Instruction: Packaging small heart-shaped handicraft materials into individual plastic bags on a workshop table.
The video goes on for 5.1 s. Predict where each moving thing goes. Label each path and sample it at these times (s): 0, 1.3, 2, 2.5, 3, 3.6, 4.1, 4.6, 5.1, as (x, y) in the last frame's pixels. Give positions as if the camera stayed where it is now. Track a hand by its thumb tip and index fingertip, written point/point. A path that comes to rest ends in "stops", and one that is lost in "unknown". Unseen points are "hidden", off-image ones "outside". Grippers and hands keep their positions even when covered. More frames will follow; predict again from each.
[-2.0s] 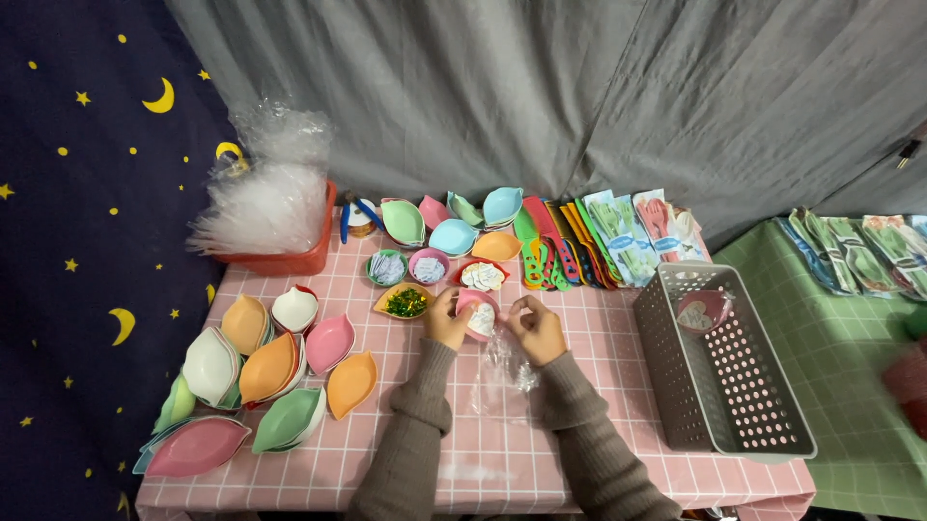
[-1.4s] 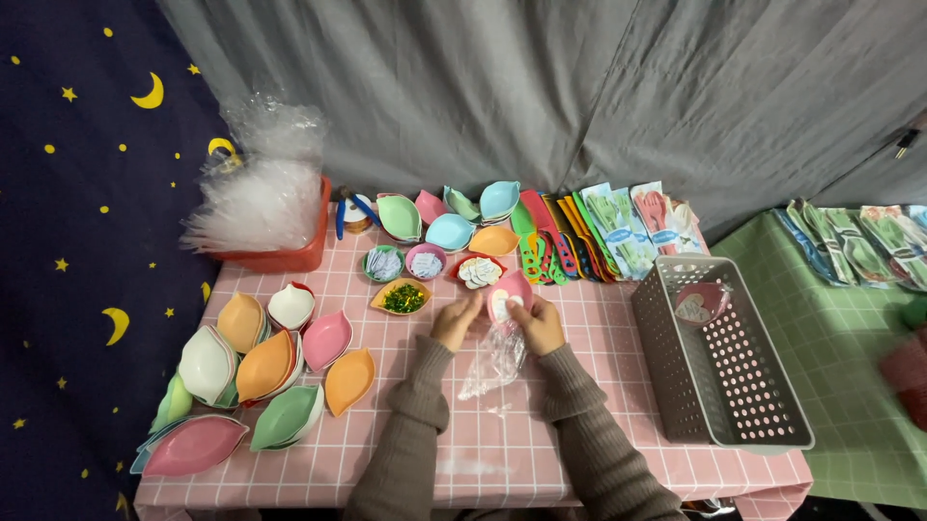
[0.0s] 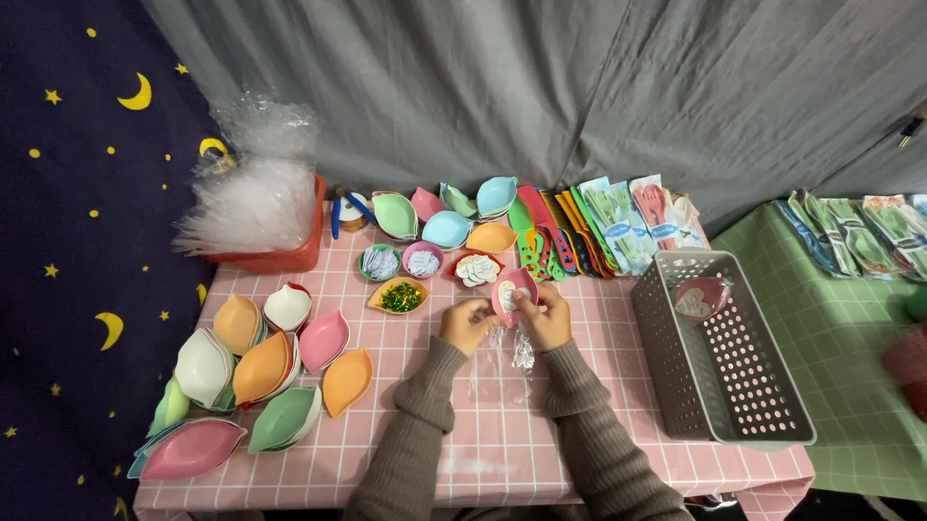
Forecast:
pink leaf-shaped dish with white heart tag: (513, 295) (496, 290) (504, 293) (506, 293) (500, 314) (502, 326) (500, 343) (488, 358) (494, 350)
left hand: (501, 320)/(495, 306) (491, 313)/(477, 273) (498, 317)/(484, 280) (497, 310)/(483, 288) (489, 308)/(482, 280) (491, 305)/(491, 293) (492, 305)/(485, 305) (489, 305)/(480, 303) (510, 322)/(500, 311)
right hand: (512, 294)/(518, 296) (512, 315)/(513, 288) (513, 304)/(520, 269) (518, 301)/(527, 270) (513, 302)/(514, 289) (509, 299)/(508, 290) (508, 300)/(511, 304) (492, 323)/(494, 300) (502, 307)/(508, 285)

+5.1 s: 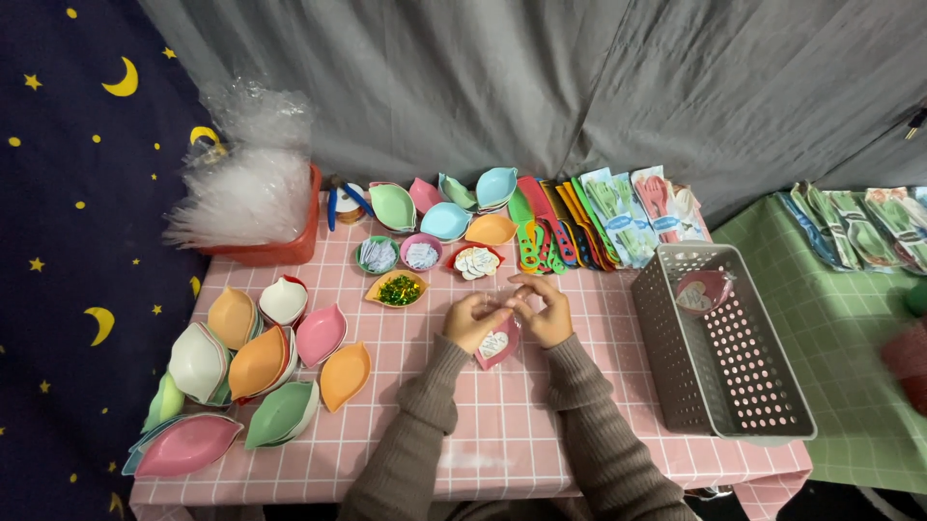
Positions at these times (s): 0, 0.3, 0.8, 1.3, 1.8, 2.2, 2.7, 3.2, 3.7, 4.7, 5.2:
pink leaf-shaped dish with white heart tag: (495, 343) (493, 330) (504, 338) (501, 341) (498, 341) (505, 341) (497, 340) (498, 342) (504, 335) (508, 329) (508, 328)
left hand: (512, 314)/(501, 303) (501, 303)/(495, 292) (508, 303)/(502, 296) (502, 305)/(502, 299) (500, 302)/(499, 294) (494, 306)/(495, 296) (493, 305)/(489, 295) (500, 304)/(492, 284) (506, 303)/(516, 295) (413, 290)/(416, 286) (402, 298)/(400, 294)
right hand: (504, 300)/(510, 277) (514, 287)/(511, 271) (513, 291)/(503, 296) (508, 298)/(503, 312) (498, 301)/(500, 311) (502, 302)/(504, 311) (491, 313)/(493, 315) (495, 307)/(500, 309) (510, 294)/(495, 287) (525, 288)/(503, 287) (523, 288)/(502, 289)

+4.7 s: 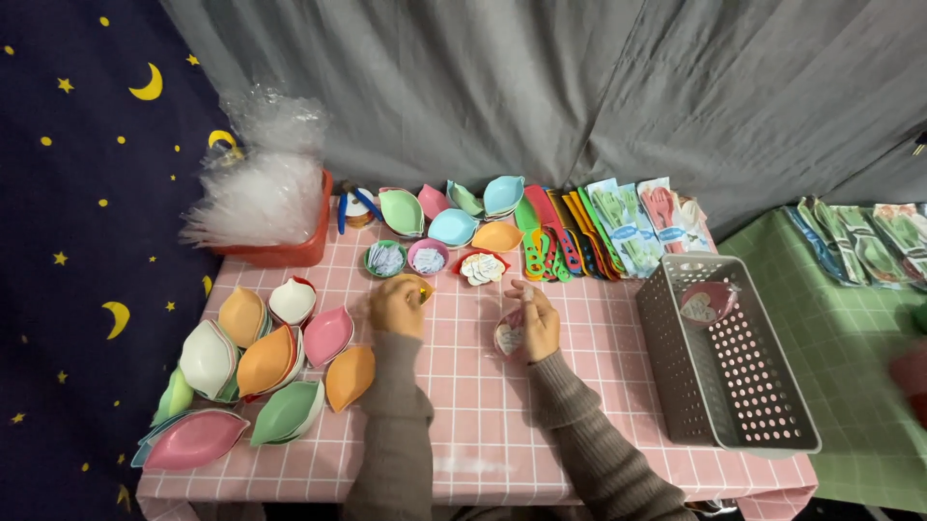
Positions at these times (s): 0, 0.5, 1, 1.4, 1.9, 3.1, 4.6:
gold twist tie: hidden hidden hidden hidden (391, 289) (484, 303) (496, 308)
left hand: (418, 294)/(421, 290) (407, 302)/(405, 298) (397, 289)/(398, 285) (400, 289)/(401, 288) (401, 283)/(401, 276) (487, 303)/(481, 295) (497, 313)/(500, 301)
right hand: (528, 294)/(506, 293) (526, 294)/(505, 295) (524, 294)/(504, 297) (522, 295)/(502, 298) (520, 296)/(499, 300) (496, 312)/(499, 305) (493, 308)/(502, 305)

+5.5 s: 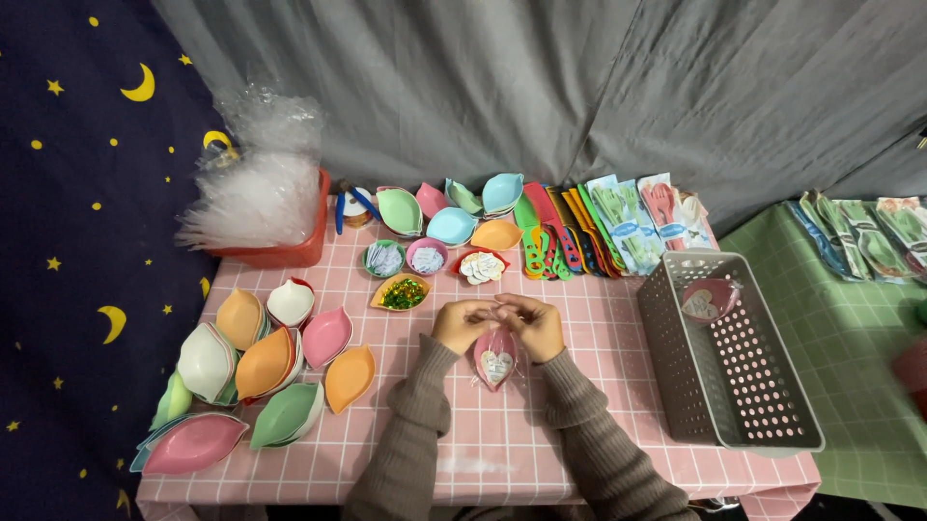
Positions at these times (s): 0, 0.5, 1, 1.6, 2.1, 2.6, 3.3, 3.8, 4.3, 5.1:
right hand: (497, 310)/(497, 293) (504, 313)/(509, 289) (499, 313)/(497, 302) (496, 314)/(496, 305) (496, 315)/(498, 314) (500, 314)/(494, 313) (497, 315)/(492, 312) (498, 320)/(491, 304) (493, 324)/(494, 321) (498, 317)/(500, 318)

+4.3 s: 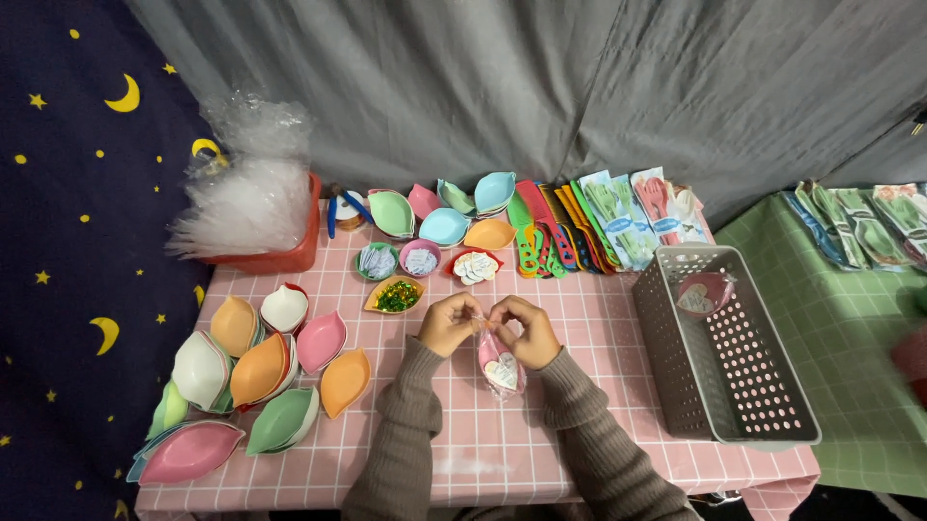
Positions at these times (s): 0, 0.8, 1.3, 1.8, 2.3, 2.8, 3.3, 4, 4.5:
pink leaf-shaped dish with white heart tag: (498, 363) (500, 357) (497, 357) (493, 348) (489, 346) (492, 347) (483, 351) (473, 349) (474, 339)
small clear plastic bag: (498, 362) (500, 356) (497, 356) (493, 347) (489, 345) (492, 345) (483, 349) (473, 348) (474, 336)
left hand: (486, 324)/(482, 312) (490, 317)/(477, 309) (487, 312)/(468, 298) (481, 307)/(462, 289) (484, 308)/(479, 288) (482, 305)/(469, 287) (477, 305)/(465, 289) (477, 308)/(460, 274) (473, 302)/(451, 272)

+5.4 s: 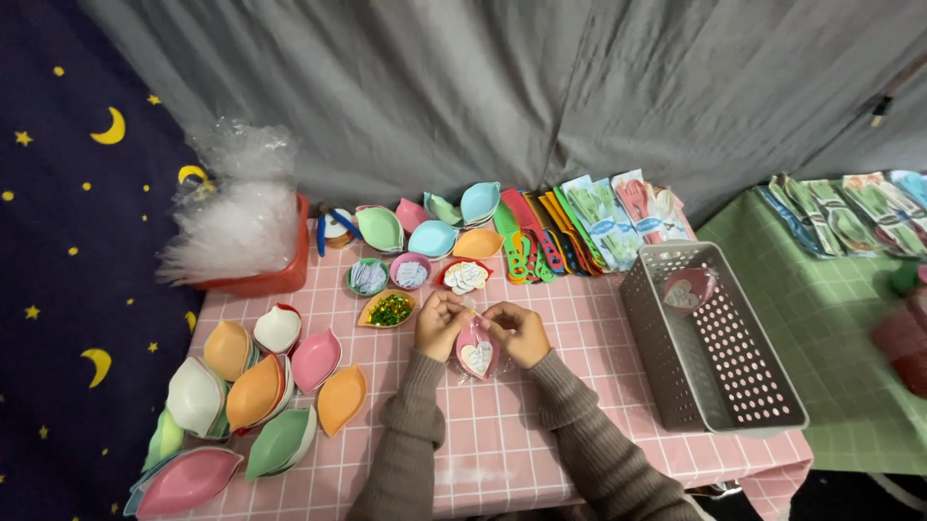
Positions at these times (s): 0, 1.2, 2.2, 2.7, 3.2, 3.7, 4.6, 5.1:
pink leaf-shaped dish with white heart tag: (475, 352) (698, 299) (675, 290) (672, 292) (674, 288) (688, 275) (681, 276) (677, 289)
small clear plastic bag: (475, 350) (703, 298) (677, 289) (674, 291) (676, 286) (690, 275) (682, 276) (679, 289)
gold twist tie: (477, 314) (745, 287) hidden hidden hidden hidden hidden hidden
left hand: (472, 309)/(459, 298) (496, 334)/(496, 327) stops
right hand: (479, 321)/(481, 317) (729, 294)/(749, 276) (687, 285)/(684, 271) (683, 283)/(680, 260) (656, 311)/(647, 302) (667, 295)/(661, 286) (678, 303)/(658, 289) (688, 275)/(682, 267)

